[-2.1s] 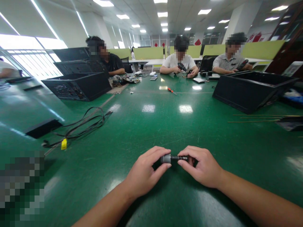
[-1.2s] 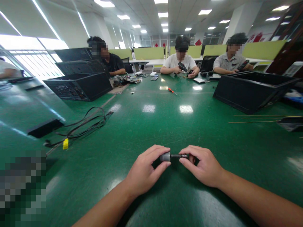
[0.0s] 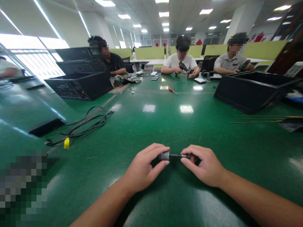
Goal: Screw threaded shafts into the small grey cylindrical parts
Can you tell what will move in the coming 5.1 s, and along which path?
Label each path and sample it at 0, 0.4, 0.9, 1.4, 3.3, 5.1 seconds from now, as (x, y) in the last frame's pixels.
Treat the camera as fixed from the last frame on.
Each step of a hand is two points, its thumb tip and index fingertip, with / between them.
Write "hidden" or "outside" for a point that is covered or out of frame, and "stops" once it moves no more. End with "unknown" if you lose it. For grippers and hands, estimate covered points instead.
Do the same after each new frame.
grey cylindrical part with dark shaft: (166, 156) (164, 154) (164, 154) (163, 153) (62, 191) hidden
right hand: (183, 160)/(181, 158) (183, 159)/(182, 157) (183, 159)/(182, 157) (184, 158)/(182, 157) (178, 162)/(176, 162) (182, 155)/(173, 162)

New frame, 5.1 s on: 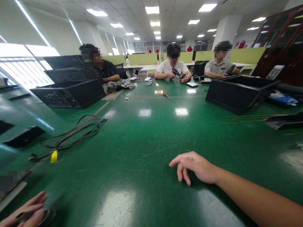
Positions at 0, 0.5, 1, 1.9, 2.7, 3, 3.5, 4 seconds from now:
grey cylindrical part with dark shaft: hidden (108, 180) (169, 165) stops
dark metal coil spring: hidden (106, 174) (180, 164) stops
right hand: (178, 161)/(170, 169) (175, 174)/(167, 163) (176, 178)/(170, 158) (175, 169)/(176, 169) stops

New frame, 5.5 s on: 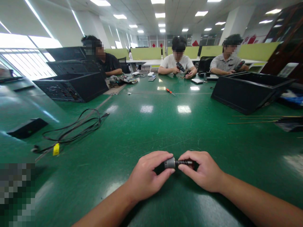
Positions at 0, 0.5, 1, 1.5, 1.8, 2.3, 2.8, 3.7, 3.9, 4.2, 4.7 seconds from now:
grey cylindrical part with dark shaft: (170, 163) (170, 163) (170, 163) (169, 162) (168, 162) (167, 162) (167, 161) (166, 159) (166, 159) stops
dark metal coil spring: (184, 163) (184, 163) (184, 162) (185, 162) (185, 162) (185, 161) (186, 161) (188, 160) stops
left hand: (172, 171)/(175, 159) (171, 170)/(174, 158) (171, 170)/(174, 158) (170, 169)/(173, 158) (168, 169)/(172, 157) (168, 168)/(171, 157) (168, 167)/(171, 156) (166, 166)/(170, 155) stops
right hand: (180, 167)/(179, 166) (180, 166)/(179, 166) (180, 167)/(180, 166) (180, 167)/(180, 166) (180, 166)/(180, 166) (181, 165)/(181, 165) (182, 165)/(182, 165) (183, 163)/(184, 164) stops

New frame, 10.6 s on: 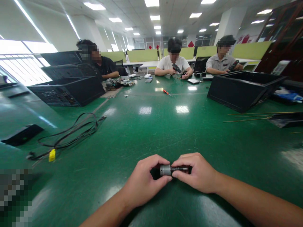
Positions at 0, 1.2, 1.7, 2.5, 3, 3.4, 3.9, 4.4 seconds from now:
left hand: (169, 178)/(170, 168) (168, 176)/(169, 167) (168, 176)/(169, 167) (167, 175)/(168, 166) (167, 174)/(168, 165) (165, 174)/(167, 166) (165, 173)/(166, 165) (164, 172)/(165, 164)
right hand: (173, 175)/(170, 173) (175, 172)/(173, 171) (175, 172)/(173, 171) (177, 173)/(174, 171) (177, 171)/(174, 169) stops

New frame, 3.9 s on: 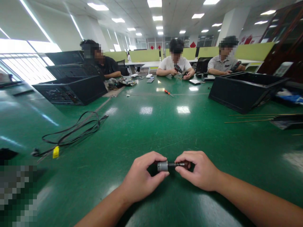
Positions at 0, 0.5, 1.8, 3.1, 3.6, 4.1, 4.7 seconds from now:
grey cylindrical part with dark shaft: (163, 166) (162, 165) (161, 164) (159, 163) (159, 162) (158, 162) (156, 160)
left hand: (166, 172)/(167, 164) (165, 171)/(166, 163) (163, 170)/(165, 162) (161, 168)/(163, 161) (160, 167)/(162, 160) (160, 168)/(161, 160) (158, 165)/(158, 157)
right hand: (178, 170)/(175, 168) (178, 169)/(175, 167) (179, 167)/(176, 166) (179, 166)/(178, 165) (180, 166)/(178, 165) (180, 165)/(178, 163) (182, 164)/(179, 162)

